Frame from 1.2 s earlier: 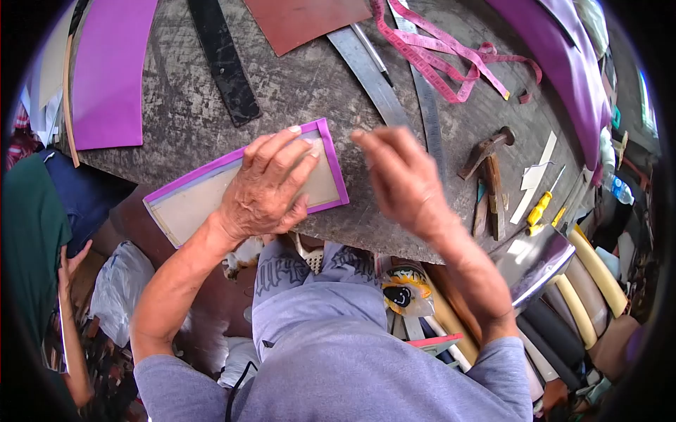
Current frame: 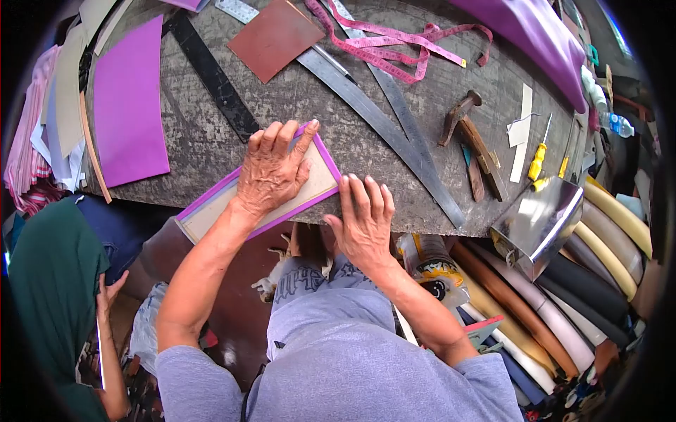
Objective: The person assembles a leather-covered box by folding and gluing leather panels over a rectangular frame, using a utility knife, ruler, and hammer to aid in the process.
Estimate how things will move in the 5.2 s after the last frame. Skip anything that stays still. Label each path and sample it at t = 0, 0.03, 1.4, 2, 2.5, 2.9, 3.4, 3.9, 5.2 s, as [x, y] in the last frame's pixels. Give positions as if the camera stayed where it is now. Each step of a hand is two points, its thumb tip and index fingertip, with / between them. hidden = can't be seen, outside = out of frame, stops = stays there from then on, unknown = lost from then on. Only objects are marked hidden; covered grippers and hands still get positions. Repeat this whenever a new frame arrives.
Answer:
beige panel with purple leather edges: [262, 188] [263, 189] [249, 180] [303, 198] [303, 204] [303, 206] [305, 206] [305, 204] [295, 197]
steel ruler with reddish-brown back: [394, 99] [394, 99] [394, 99] [394, 99] [394, 99] [394, 99] [394, 99] [394, 99] [413, 117]
left hand: [303, 161]/[315, 122] [304, 161]/[314, 122] [169, 206]/[156, 178] [282, 158]/[279, 119] [301, 127]/[317, 114] [303, 126]/[314, 120] [299, 136]/[317, 123] [325, 146]/[342, 131] [316, 194]/[287, 153]
right hand: [325, 217]/[343, 179] [327, 220]/[345, 183] [352, 211]/[348, 173] [317, 147]/[320, 128] [338, 141]/[331, 124] [342, 137]/[331, 127] [354, 153]/[348, 133] [358, 154]/[354, 137] [441, 229]/[452, 208]

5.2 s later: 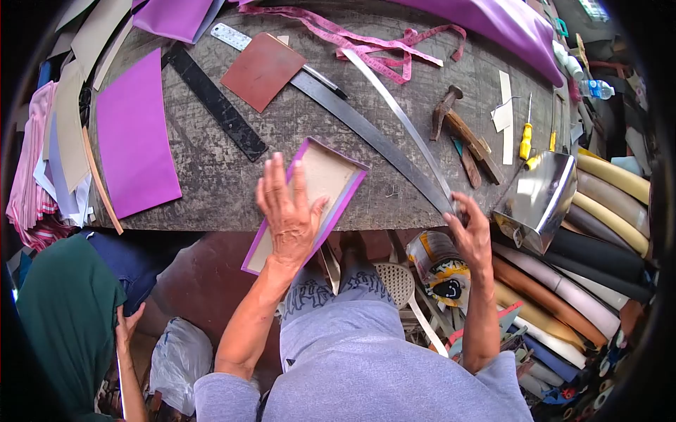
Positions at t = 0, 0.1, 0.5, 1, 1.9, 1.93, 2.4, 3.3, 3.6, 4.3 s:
beige panel with purple leather edges: [306, 206] [303, 210] [306, 207] [275, 199] [278, 196] [278, 196] [274, 197] [267, 195] [266, 194] [278, 203]
steel ruler with reddish-brown back: [402, 119] [432, 140] [382, 147] [349, 158] [357, 181] [357, 181] [349, 174] [334, 160] [336, 167] [421, 141]
left hand: [325, 201]/[294, 165] [314, 201]/[282, 170] [293, 197]/[281, 170] [301, 168]/[305, 145] [320, 189]/[339, 169] [320, 190]/[338, 170] [320, 188]/[339, 169] [317, 186]/[320, 167] [302, 184]/[305, 162] [307, 175]/[324, 135]
right hand: [445, 217]/[452, 196] [450, 231]/[450, 217] [429, 231]/[432, 209] [400, 225]/[398, 204] [363, 175]/[352, 156] [362, 175]/[351, 156] [359, 175]/[344, 146] [348, 181]/[335, 143] [335, 189]/[334, 145] [368, 195]/[369, 159]

